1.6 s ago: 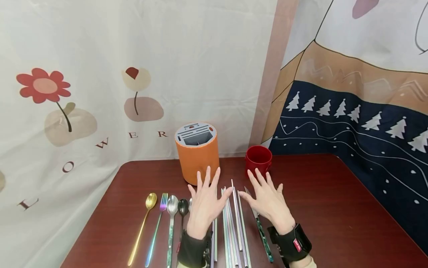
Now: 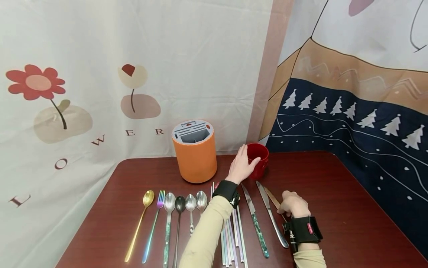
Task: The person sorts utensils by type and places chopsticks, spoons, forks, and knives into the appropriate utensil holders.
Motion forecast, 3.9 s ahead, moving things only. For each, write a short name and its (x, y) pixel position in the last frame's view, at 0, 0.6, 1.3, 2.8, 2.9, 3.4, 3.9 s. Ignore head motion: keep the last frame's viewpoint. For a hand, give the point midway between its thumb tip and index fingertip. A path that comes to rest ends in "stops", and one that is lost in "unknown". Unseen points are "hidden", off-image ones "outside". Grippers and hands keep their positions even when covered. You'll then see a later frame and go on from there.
gold table knife: (280, 208) (283, 206) (284, 187) (269, 150) stops
right hand: (284, 211) (286, 206) (287, 185) (272, 150) (271, 152) (269, 156) (268, 161)

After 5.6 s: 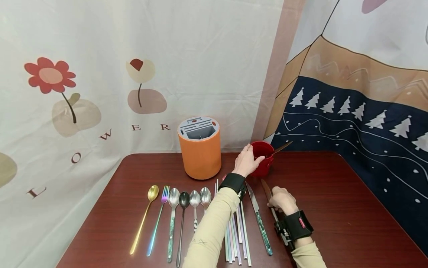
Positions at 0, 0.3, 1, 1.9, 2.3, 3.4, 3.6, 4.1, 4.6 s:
silver table knife: (274, 212) (274, 206) (276, 182) (294, 159) (281, 151) (275, 151) stops
right hand: (273, 206) (275, 202) (279, 180) (293, 156) (282, 151) (273, 156) (274, 157) (272, 167) (265, 188)

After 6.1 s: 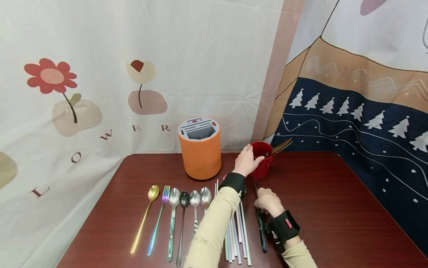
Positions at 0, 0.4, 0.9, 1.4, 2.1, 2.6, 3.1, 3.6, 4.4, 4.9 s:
green-handled knife: (259, 216) (264, 208) (270, 188) (273, 173) (289, 159) (292, 158) (282, 154) (275, 154) stops
right hand: (260, 206) (265, 199) (273, 184) (278, 171) (290, 159) (294, 158) (282, 154) (272, 156) (272, 157) (265, 167)

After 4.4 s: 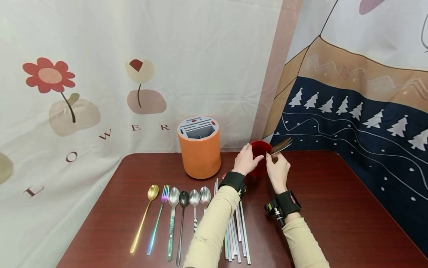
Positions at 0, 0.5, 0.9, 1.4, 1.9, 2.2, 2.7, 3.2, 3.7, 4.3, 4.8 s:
gold spoon: (146, 213) (146, 213) (146, 213) (146, 213) (146, 213) (146, 213) (149, 205) (149, 205) (148, 195) (158, 169) (167, 135)
left hand: (258, 150) (259, 150) (257, 144) (229, 147) (197, 160) (168, 176) (145, 211) (145, 210) (146, 199) (157, 170) (169, 135)
right hand: (271, 156) (264, 166) (262, 164) (233, 146) (212, 140) stops

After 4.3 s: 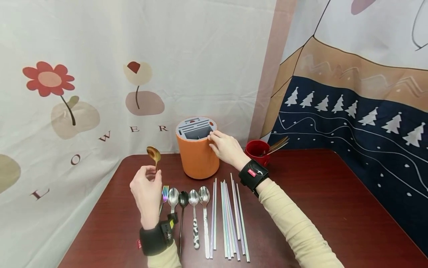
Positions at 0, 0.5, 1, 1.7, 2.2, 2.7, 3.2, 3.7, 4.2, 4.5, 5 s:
gold spoon: (156, 168) (165, 134) (178, 126) (182, 130) (186, 133) (204, 131) stops
left hand: (156, 170) (167, 135) (178, 121) (186, 133) (188, 137) (188, 140) (181, 166) (159, 200) (161, 214) (159, 212) (157, 208)

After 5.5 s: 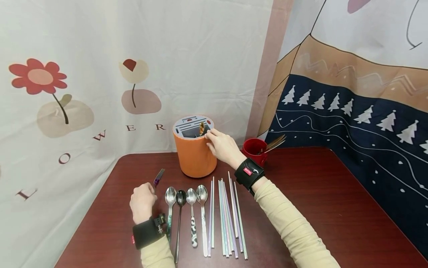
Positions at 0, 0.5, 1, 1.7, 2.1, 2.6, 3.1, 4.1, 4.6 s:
iridescent fork: (154, 187) (151, 173) (149, 165) (150, 146) (164, 127) (180, 130) (187, 132) (192, 137) (192, 137)
left hand: (151, 198) (150, 182) (151, 171) (153, 143) (164, 125) (183, 130) (190, 137) (184, 166) (170, 186)

